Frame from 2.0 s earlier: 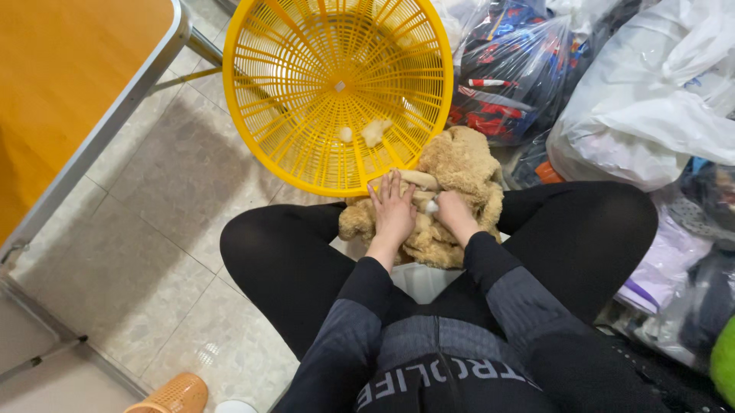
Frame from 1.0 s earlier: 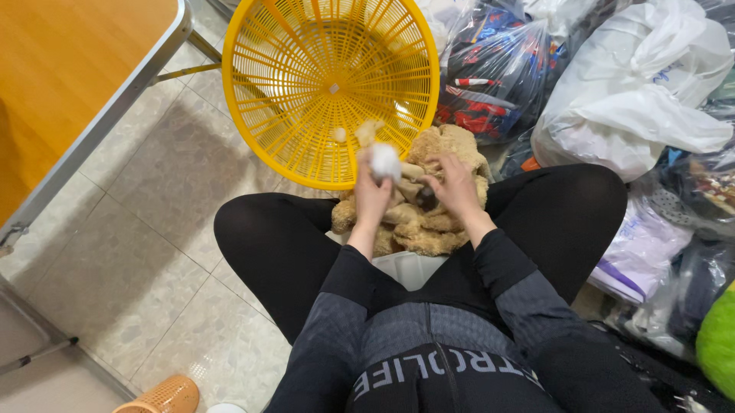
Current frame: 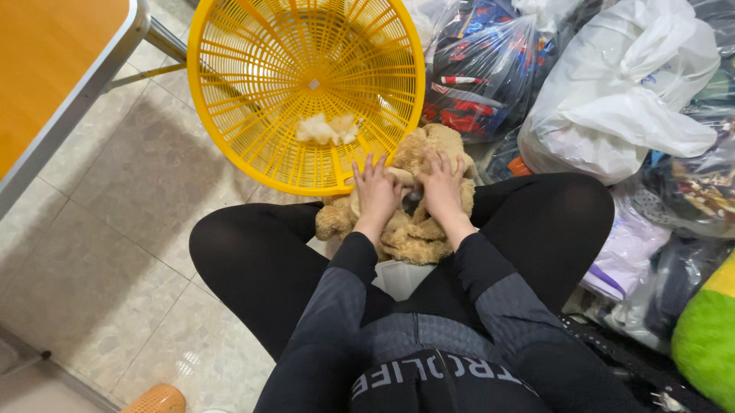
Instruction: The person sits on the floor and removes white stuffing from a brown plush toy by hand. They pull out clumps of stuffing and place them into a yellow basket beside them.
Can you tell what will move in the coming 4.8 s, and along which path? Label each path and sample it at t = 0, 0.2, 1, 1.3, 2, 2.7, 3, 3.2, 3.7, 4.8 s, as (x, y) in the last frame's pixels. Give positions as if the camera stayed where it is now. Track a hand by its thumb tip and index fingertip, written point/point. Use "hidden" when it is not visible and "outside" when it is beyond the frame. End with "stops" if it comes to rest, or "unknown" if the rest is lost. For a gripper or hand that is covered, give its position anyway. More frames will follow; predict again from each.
small white stuffing clump: hidden hidden hidden hidden (408, 201) (395, 184) (347, 151) (343, 131) stops
left hand: (400, 186)/(393, 186) (384, 172)/(380, 176) (397, 192)/(391, 178) (398, 183)/(387, 175) (394, 192)/(392, 190) (400, 197)/(392, 174) (361, 163)/(333, 156) (377, 175)/(368, 159) (399, 206)/(394, 178) (399, 204)/(394, 173)
right hand: (427, 188)/(421, 181) (430, 187)/(420, 179) (413, 198)/(430, 185) (419, 190)/(427, 180) (412, 194)/(414, 189) (407, 184)/(407, 179) (410, 187)/(418, 183) (423, 190)/(438, 182) (444, 185)/(449, 181) (415, 188)/(414, 175)

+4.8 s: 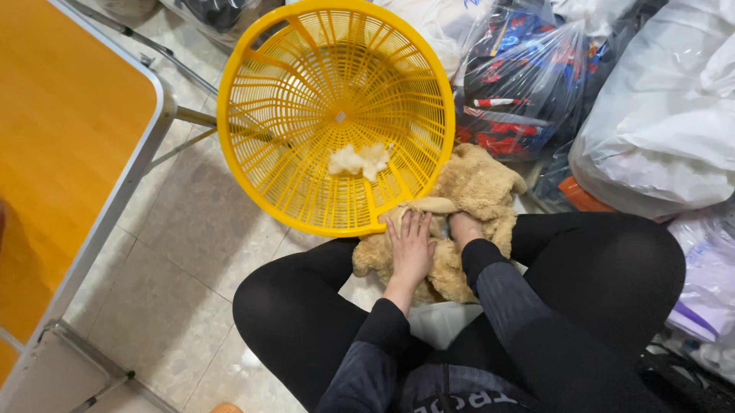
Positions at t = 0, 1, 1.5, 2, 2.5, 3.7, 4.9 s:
brown plush toy: (446, 225) (446, 238) (444, 244) (447, 246) (448, 248) (445, 252) (442, 253)
left hand: (434, 243)/(427, 212) (427, 245)/(421, 211) (418, 250)/(410, 216) (432, 254)/(435, 227) (432, 249)/(430, 235) (431, 238)/(423, 214) (419, 237)/(420, 231)
right hand: (452, 214)/(451, 199) (458, 242)/(453, 235) (461, 262)/(443, 249) (449, 270)/(446, 226) (437, 254)/(432, 220) (447, 246)/(445, 210) (449, 240)/(442, 231)

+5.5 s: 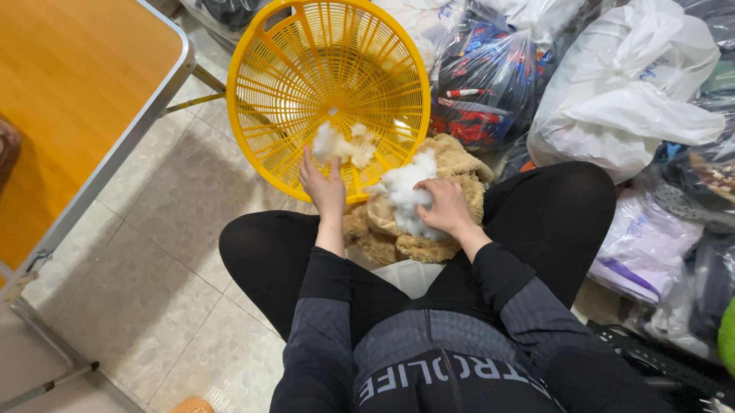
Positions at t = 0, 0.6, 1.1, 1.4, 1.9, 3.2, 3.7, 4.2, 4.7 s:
large white stuffing wad: (411, 195) (413, 195) (410, 194) (411, 193) (438, 188) (412, 192) (409, 195) (412, 196) (417, 190)
left hand: (340, 161)/(316, 149) (370, 183)/(382, 172) (356, 167)/(324, 149) (402, 198)/(394, 180) (422, 186)/(414, 172) (406, 193)/(390, 157) (402, 192)/(399, 181) (352, 160)/(316, 159) (417, 203)/(414, 179)
right hand: (419, 206)/(418, 189) (412, 215)/(416, 185) (412, 215)/(414, 192) (411, 220)/(409, 202) (444, 211)/(441, 192) (423, 200)/(419, 181) (423, 205)/(423, 186) (427, 201)/(430, 194) (418, 212)/(425, 171)

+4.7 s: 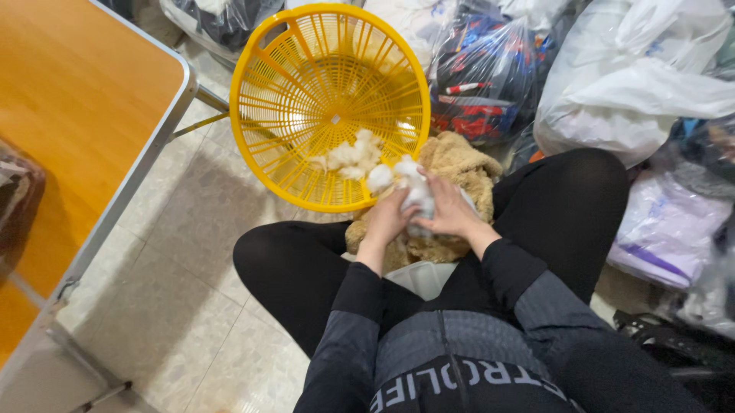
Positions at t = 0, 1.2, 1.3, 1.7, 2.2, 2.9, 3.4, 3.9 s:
large white stuffing wad: (416, 195) (408, 203) (408, 203) (411, 202) (408, 205) (411, 218) (405, 220) (420, 215)
left hand: (417, 208)/(412, 184) (391, 203)/(394, 189) (386, 201)/(390, 187) (330, 182)/(321, 171) (371, 184)/(351, 168) (407, 229)/(404, 178) (392, 200)/(385, 190) (332, 179)/(319, 176)
right hand: (418, 217)/(421, 176) (415, 214)/(416, 188) (421, 212)/(419, 193) (434, 212)/(429, 195) (414, 204)/(426, 201) (424, 222)/(405, 205) (425, 211)/(420, 198) (445, 197)/(442, 188)

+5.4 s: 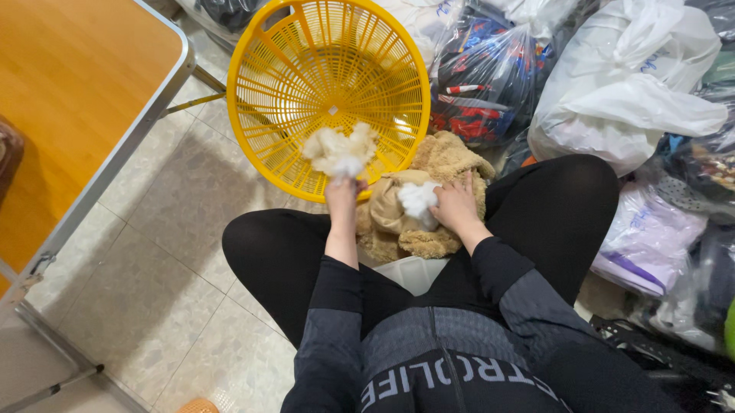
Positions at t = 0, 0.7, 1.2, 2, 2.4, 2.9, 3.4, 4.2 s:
left hand: (353, 172)/(353, 168) (418, 220)/(417, 198) (392, 192)/(396, 190) (424, 220)/(413, 188) (411, 217)/(418, 195) (369, 171)/(350, 160) (418, 215)/(422, 190) (427, 210)/(410, 179)
right hand: (431, 208)/(437, 195) (431, 216)/(431, 192) (435, 212)/(438, 202) (440, 196)/(448, 176) (428, 215)/(425, 171) (427, 204)/(429, 196) (425, 209)/(419, 199) (428, 189)/(426, 184)

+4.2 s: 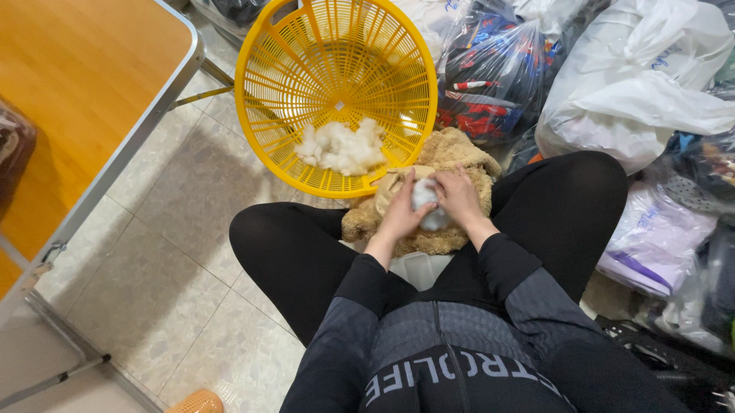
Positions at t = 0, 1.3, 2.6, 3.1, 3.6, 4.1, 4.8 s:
left hand: (431, 206)/(414, 175) (353, 165)/(350, 169) (405, 187)/(401, 191) (401, 183)/(394, 170) (426, 219)/(423, 193) (406, 200)/(400, 191) (406, 196)/(401, 190)
right hand: (433, 185)/(430, 180) (433, 204)/(437, 180) (415, 213)/(426, 173) (438, 210)/(436, 195) (426, 216)/(426, 205) (432, 218)/(427, 192) (429, 202)/(433, 186)

